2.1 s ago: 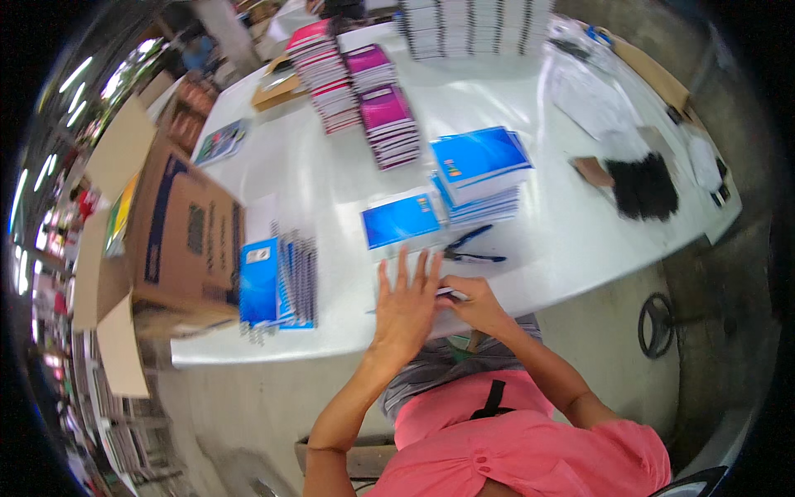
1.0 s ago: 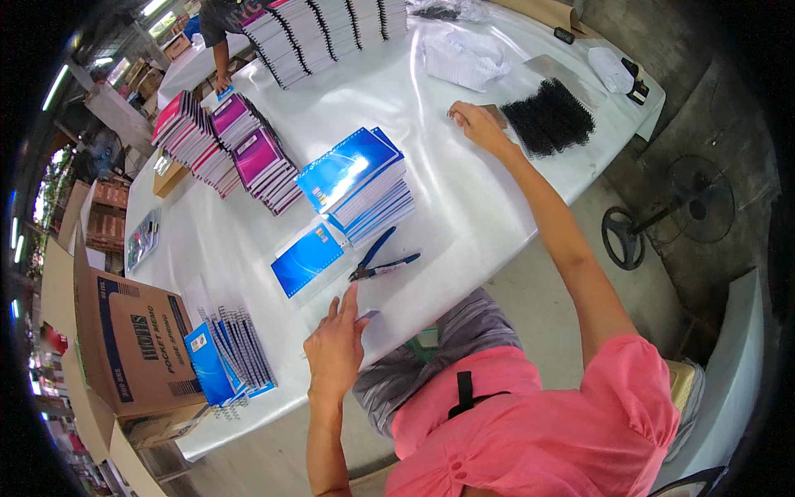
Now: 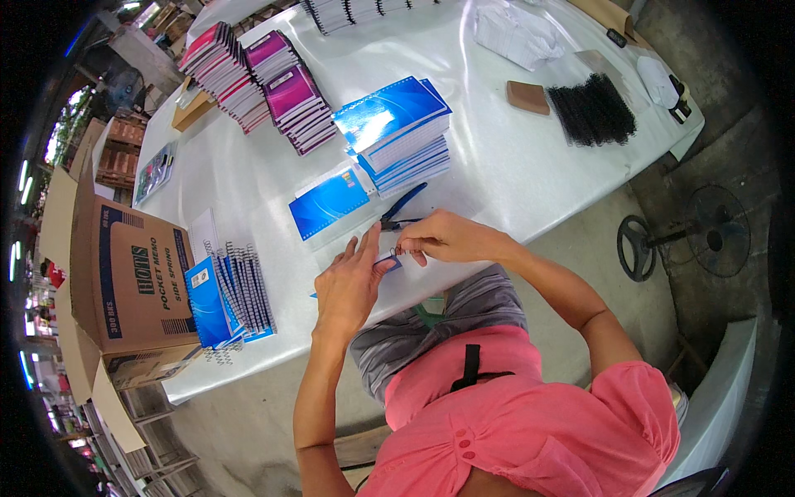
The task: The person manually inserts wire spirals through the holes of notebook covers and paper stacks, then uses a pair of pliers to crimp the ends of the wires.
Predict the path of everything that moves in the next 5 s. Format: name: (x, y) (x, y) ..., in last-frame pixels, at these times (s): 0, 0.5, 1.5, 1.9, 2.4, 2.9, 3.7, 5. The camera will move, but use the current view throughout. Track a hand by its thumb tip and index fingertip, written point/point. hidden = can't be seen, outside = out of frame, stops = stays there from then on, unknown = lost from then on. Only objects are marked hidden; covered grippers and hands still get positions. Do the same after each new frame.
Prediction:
blue pocket notebook: (383, 266) (383, 272) (364, 289) (373, 289) (369, 288) (368, 280) (351, 283) (363, 276)
black wire spiral: (420, 241) (426, 255) (427, 267) (425, 269) (424, 273) (432, 252) (409, 270) (381, 270)
brown rubber pad: (528, 97) (528, 97) (522, 93) (423, 247) (416, 236) (401, 251) (367, 254) (389, 236)
left hand: (390, 261)/(377, 220) (393, 271)/(394, 232) (380, 295)/(368, 245) (387, 298)/(359, 234) (378, 301)/(362, 241) (385, 283)/(348, 218) (365, 289)/(332, 229) (358, 286)/(306, 235)
right hand: (410, 261)/(403, 252) (408, 264)/(408, 254) (512, 100)/(523, 88) (439, 255)/(405, 240) (427, 246)/(393, 238) (410, 259)/(382, 252) (383, 262)/(359, 255) (414, 251)/(381, 230)

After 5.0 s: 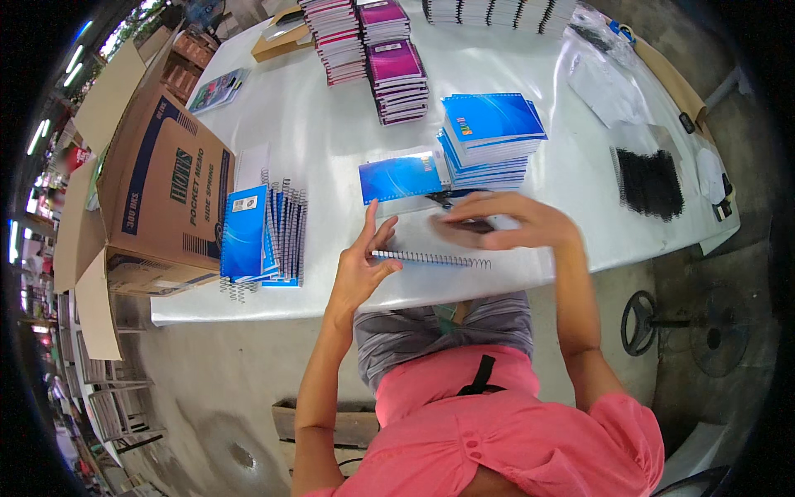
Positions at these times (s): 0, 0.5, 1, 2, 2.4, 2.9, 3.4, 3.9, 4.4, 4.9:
blue pocket notebook: (416, 258) (352, 184) (396, 186) (252, 176) (246, 235) (246, 234) (244, 236) (249, 235) (243, 232) (243, 232)
black wire spiral: (432, 258) (364, 171) (412, 191) (276, 182) (269, 221) (269, 215) (268, 224) stops
brown rubber pad: (462, 229) (568, 203) stops
blue-handled pliers: (450, 198) (454, 201) (446, 216) (458, 215) (467, 215) stops
left hand: (407, 267)/(369, 201) (367, 203)/(358, 173) (412, 223)/(395, 185) (290, 226)/(259, 184) (207, 210)/(205, 199) (237, 220)/(239, 211) (218, 213)/(244, 214) (226, 219)/(243, 220) (211, 225)/(233, 219) (322, 266)/(306, 224)
right hand: (482, 250)/(453, 221) (462, 225)/(469, 205) (454, 238)/(455, 209) (465, 227)/(458, 206) (315, 272)/(294, 242) (267, 282)/(252, 237) (274, 278)/(279, 255) (287, 275)/(293, 256) (335, 227)/(321, 209) (397, 203)/(380, 182)

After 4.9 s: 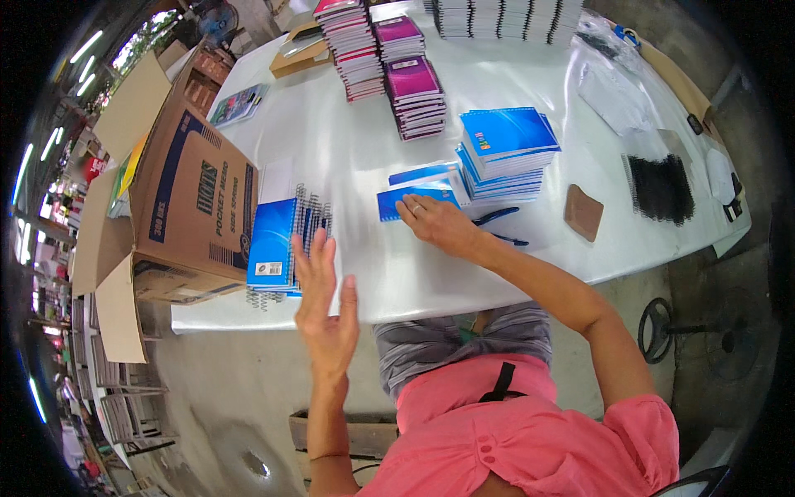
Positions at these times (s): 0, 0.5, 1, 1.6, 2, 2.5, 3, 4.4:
blue pocket notebook: (412, 201) (457, 249) (453, 259) (500, 261) (495, 262) (494, 256) (494, 259) (478, 255)
black wire spiral: hidden hidden hidden hidden (594, 141) (502, 244) (494, 244) (511, 250)
left hand: (350, 277)/(335, 236) (424, 276)/(436, 231) (429, 280)/(366, 220) (461, 268)/(465, 231) (457, 266)/(455, 219) (471, 263)/(469, 222) (475, 267)/(474, 224) (461, 261)/(464, 225)
right hand: (419, 217)/(402, 197) (485, 229)/(499, 192) (449, 271)/(453, 254) (624, 158)/(629, 157) (596, 148)/(596, 147) (498, 250)/(490, 239) (494, 247)/(480, 242) (473, 258)/(475, 245)

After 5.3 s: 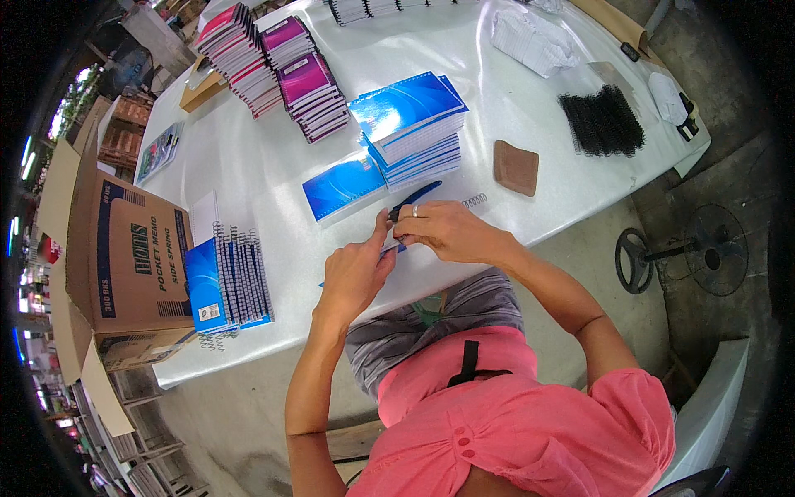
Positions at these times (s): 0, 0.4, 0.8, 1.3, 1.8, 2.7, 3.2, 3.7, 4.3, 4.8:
brown rubber pad: (515, 168) (515, 168) (515, 168) (515, 168) (515, 168) (489, 176) (416, 240) (401, 235) (382, 228) (380, 227)
blue pocket notebook: (385, 253) (384, 253) (387, 251) (389, 259) (379, 264) (391, 273) (373, 266) (364, 261) (361, 256) (366, 249)
black wire spiral: (441, 215) (439, 210) (439, 214) (436, 237) (438, 250) (454, 251) (440, 247) (433, 250) (408, 250) (410, 238)
left hand: (392, 254)/(383, 209) (390, 254)/(384, 215) (388, 252)/(383, 212) (388, 238)/(386, 209) (389, 246)/(382, 200) (390, 281)/(388, 226) (383, 279)/(364, 223) (382, 272)/(362, 212) (367, 268)/(348, 211) (363, 256)/(307, 200)
right hand: (410, 243)/(404, 235) (414, 240)/(399, 239) (414, 240)/(398, 233) (397, 249)/(392, 231) (399, 254)/(399, 240) (494, 202)/(467, 170) (421, 251)/(392, 247) (410, 246)/(382, 239) (388, 243)/(369, 234) (382, 231)/(367, 225)

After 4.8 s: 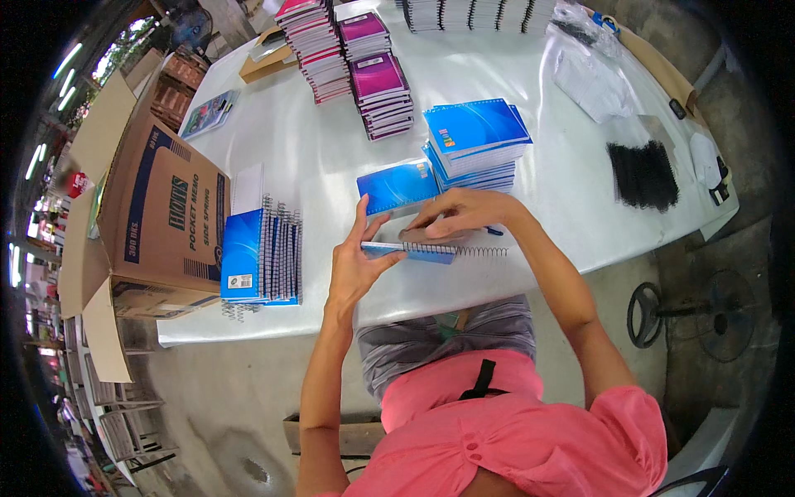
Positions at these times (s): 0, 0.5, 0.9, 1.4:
brown rubber pad: (431, 232) (431, 228) (423, 225) (552, 192)
blue pocket notebook: (410, 251) (417, 251) (421, 252) (425, 257)
black wire spiral: (453, 250) (442, 246) (429, 244) (431, 250)
left hand: (405, 257)/(361, 191) (401, 250)/(378, 202) (402, 254)/(381, 207) (411, 261)/(411, 224)
right hand: (433, 237)/(415, 228) (433, 235)/(413, 225) (423, 234)/(404, 221) (545, 213)/(543, 191)

